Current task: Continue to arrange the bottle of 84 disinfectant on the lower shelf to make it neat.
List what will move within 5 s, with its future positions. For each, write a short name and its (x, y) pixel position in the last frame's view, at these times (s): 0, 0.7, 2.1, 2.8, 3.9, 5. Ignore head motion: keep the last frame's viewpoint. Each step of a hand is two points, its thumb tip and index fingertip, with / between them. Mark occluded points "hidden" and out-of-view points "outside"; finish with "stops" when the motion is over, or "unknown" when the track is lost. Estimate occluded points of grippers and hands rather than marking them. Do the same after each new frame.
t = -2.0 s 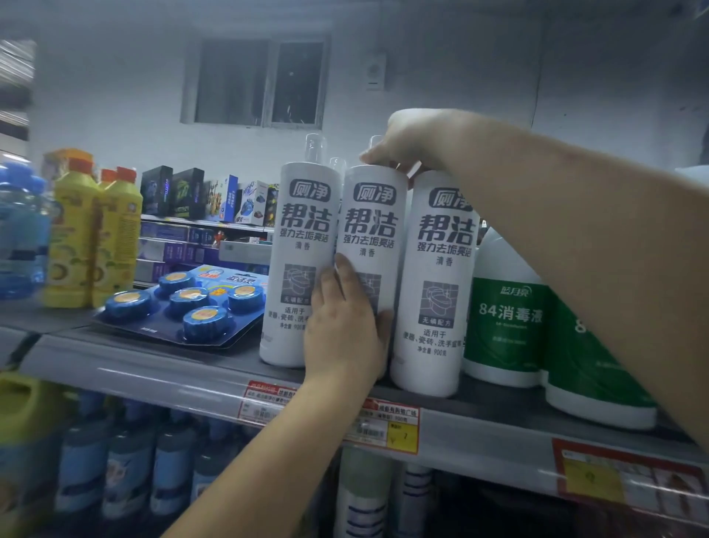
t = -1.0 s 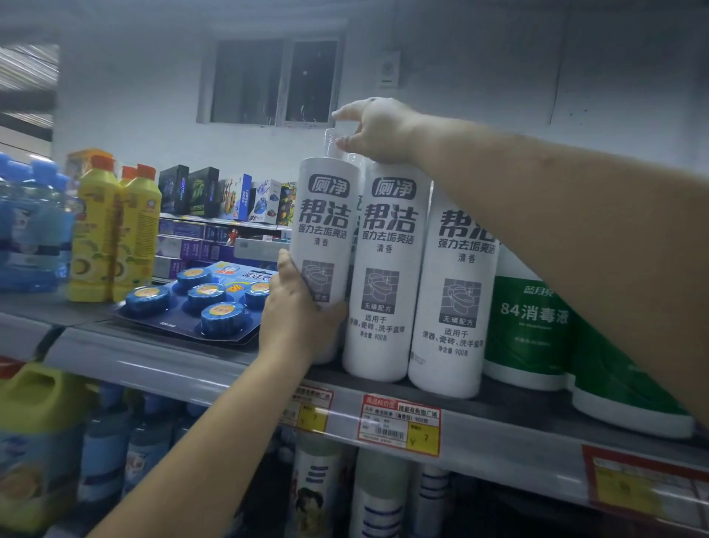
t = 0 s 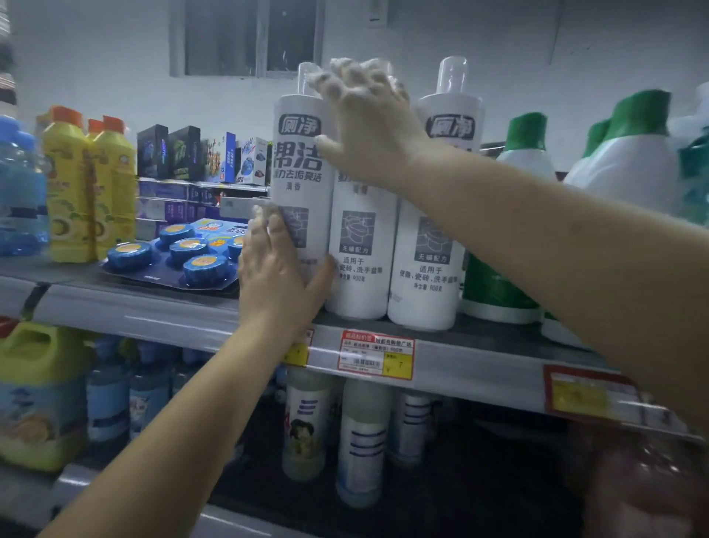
white toilet cleaner bottle: (300, 197) (292, 298) stops
red-capped 84 disinfectant bottle: (362, 441) (362, 441) (382, 422) (416, 431) (411, 425) (460, 434)
left hand: (329, 250)/(268, 200) (331, 479)/(323, 450) (367, 470)/(363, 441) (375, 484)/(383, 456) (370, 488)/(382, 447) (362, 476)/(373, 439)
right hand: (317, 133)/(313, 70) (421, 527)/(408, 492) (380, 476)/(383, 442) (378, 477)/(403, 439) (376, 472)/(402, 444) (434, 472)/(461, 452)

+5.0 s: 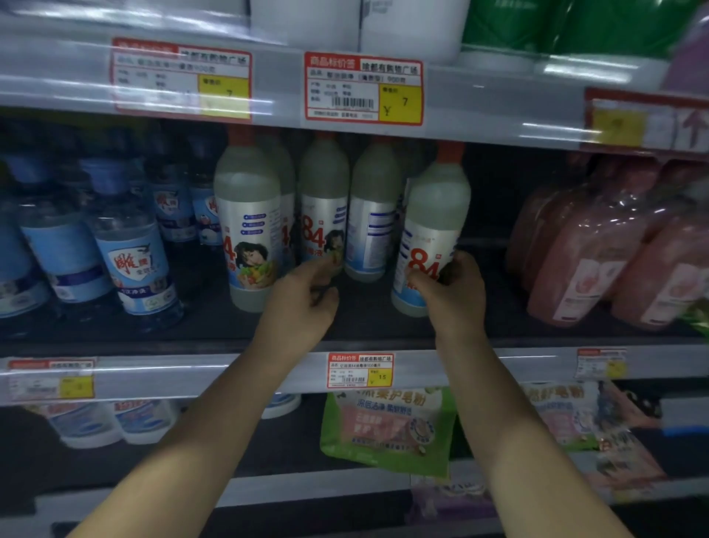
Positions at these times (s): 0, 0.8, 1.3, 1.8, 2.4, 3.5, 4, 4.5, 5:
red-capped 84 disinfectant bottle: (430, 231) (477, 233) stops
red-capped 84 disinfectant bottle: (373, 209) (374, 203) (377, 209) (382, 210) stops
left hand: (332, 289)/(338, 252) (343, 270)/(332, 250) (338, 263)/(338, 251) (338, 261)/(338, 260) (339, 266)/(337, 258) (337, 267)/(314, 219) (341, 270)/(308, 215) (349, 271)/(308, 218) (342, 255)/(319, 217)
right hand: (406, 270)/(430, 249) (345, 246)/(406, 195) (353, 245)/(387, 222) (352, 240)/(393, 222) (365, 238)/(402, 221) (367, 247)/(404, 226) (356, 247)/(398, 227) (364, 230)/(388, 205) (345, 241)/(338, 218)

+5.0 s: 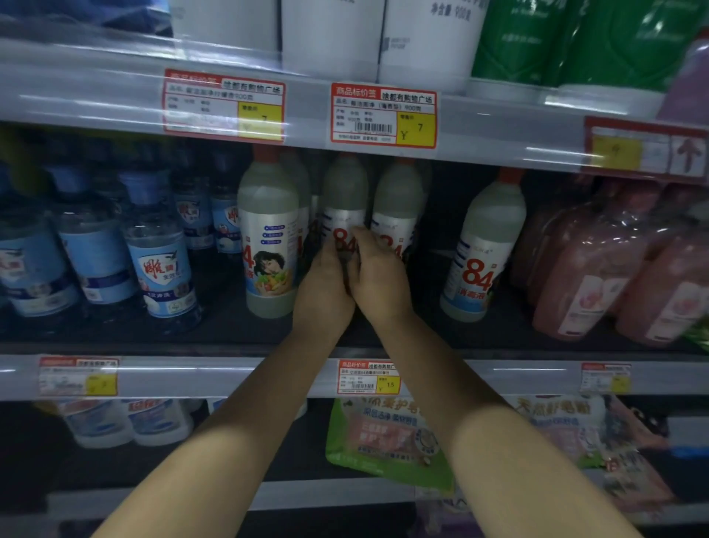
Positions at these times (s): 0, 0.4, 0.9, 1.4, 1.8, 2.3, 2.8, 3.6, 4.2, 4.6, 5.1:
red-capped 84 disinfectant bottle: (269, 232) (269, 232) (269, 232) (269, 232) (269, 232) (276, 229) (309, 232) (298, 231) (289, 229) (282, 228) (277, 227)
left hand: (352, 266)/(331, 229) (355, 265)/(338, 240) (361, 272)/(329, 233) (365, 276)/(325, 233) (342, 281)/(349, 238) (272, 276)/(269, 251) (304, 283)/(293, 259) (305, 282)/(290, 251) (304, 287)/(288, 250) (308, 292)/(278, 253) (293, 282)/(271, 242)
right hand: (356, 252)/(349, 231) (359, 253)/(356, 226) (354, 256)/(350, 229) (356, 256)/(349, 230) (349, 248)/(352, 221) (268, 293)/(291, 246) (296, 288)/(321, 244) (293, 303)/(317, 238) (293, 308)/(316, 234) (289, 316)/(314, 232) (299, 303)/(319, 245)

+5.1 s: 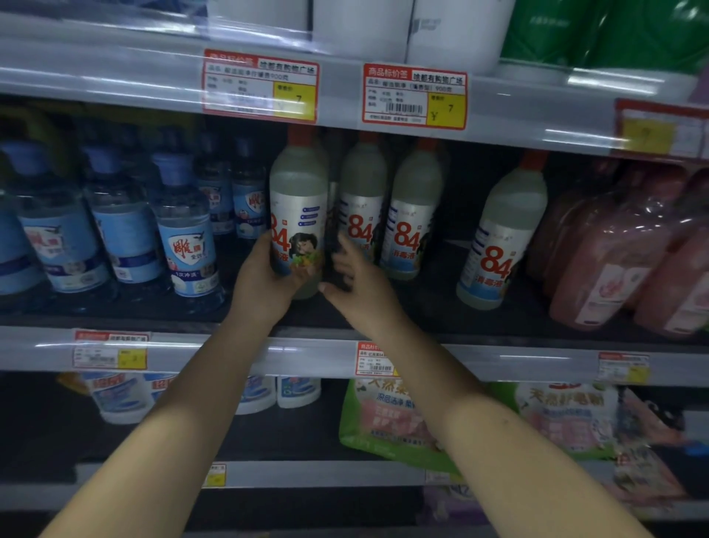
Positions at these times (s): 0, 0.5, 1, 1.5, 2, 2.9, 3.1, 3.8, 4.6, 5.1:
red-capped 84 disinfectant bottle: (502, 233) (501, 231) (464, 233) (411, 222) (389, 218) (375, 215) (373, 214) (363, 217) (361, 216) (356, 215)
left hand: (313, 266)/(291, 227) (342, 275)/(307, 209) (393, 291)/(377, 235) (382, 282)/(360, 222) (378, 285)/(375, 241) (386, 290)/(360, 234) (373, 285)/(352, 235) (351, 279)/(339, 218) (358, 283)/(345, 228) (356, 280)/(339, 223)
right hand: (318, 287)/(338, 231) (477, 244)/(545, 227) (431, 261)/(466, 243) (378, 255)/(412, 233) (361, 256)/(392, 229) (354, 263)/(378, 227) (354, 265)/(373, 227) (344, 264)/(363, 228) (347, 271)/(360, 239) (350, 268)/(358, 238)

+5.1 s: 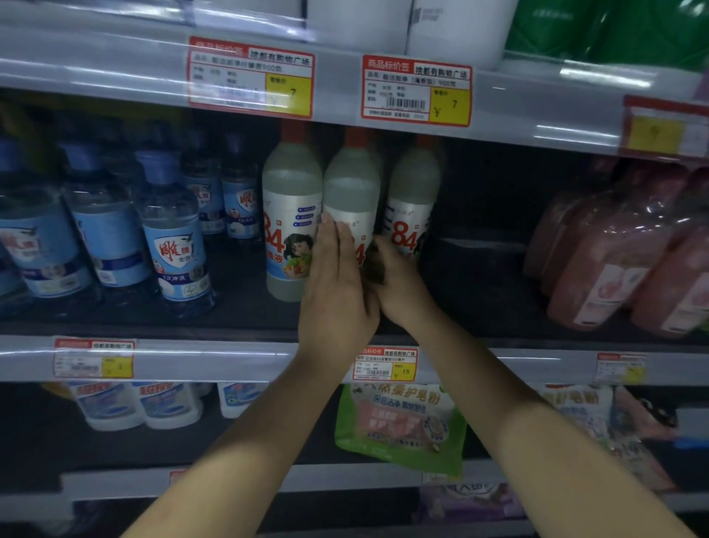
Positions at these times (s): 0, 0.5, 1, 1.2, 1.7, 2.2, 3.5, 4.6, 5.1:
left hand: (353, 282)/(335, 223) (354, 285)/(336, 221) (363, 280)/(370, 235) (376, 295)/(394, 269) (385, 302)/(392, 277) (386, 299)/(392, 258) (386, 297)/(393, 259) (333, 257)/(262, 226) (319, 265)/(288, 230)
right hand: (346, 269)/(354, 238) (348, 270)/(353, 240) (371, 253)/(372, 243) (404, 239)/(437, 221) (387, 248)/(413, 227) (390, 253)/(413, 232) (377, 255)/(403, 235) (331, 263)/(361, 232) (323, 284)/(352, 244)

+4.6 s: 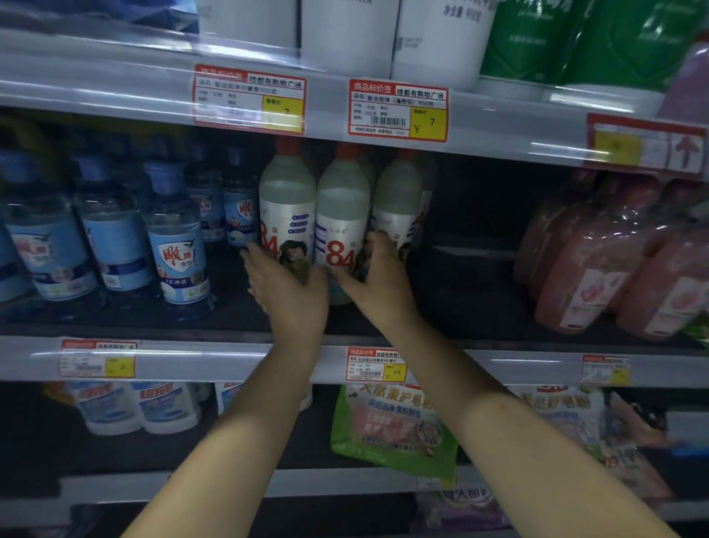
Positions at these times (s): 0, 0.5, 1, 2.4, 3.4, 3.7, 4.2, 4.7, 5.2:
left hand: (328, 263)/(260, 234) (315, 270)/(286, 237) (317, 268)/(286, 238) (322, 268)/(284, 240) (339, 260)/(283, 202) (371, 276)/(350, 215) (397, 271)/(405, 221) (384, 284)/(402, 228) (386, 290)/(402, 231)
right hand: (326, 268)/(355, 239) (319, 289)/(346, 251) (324, 286)/(348, 250) (321, 283)/(347, 248) (387, 254)/(407, 241) (373, 256)/(402, 226) (397, 232)/(386, 241) (395, 240)/(398, 242) (393, 230)/(393, 223)

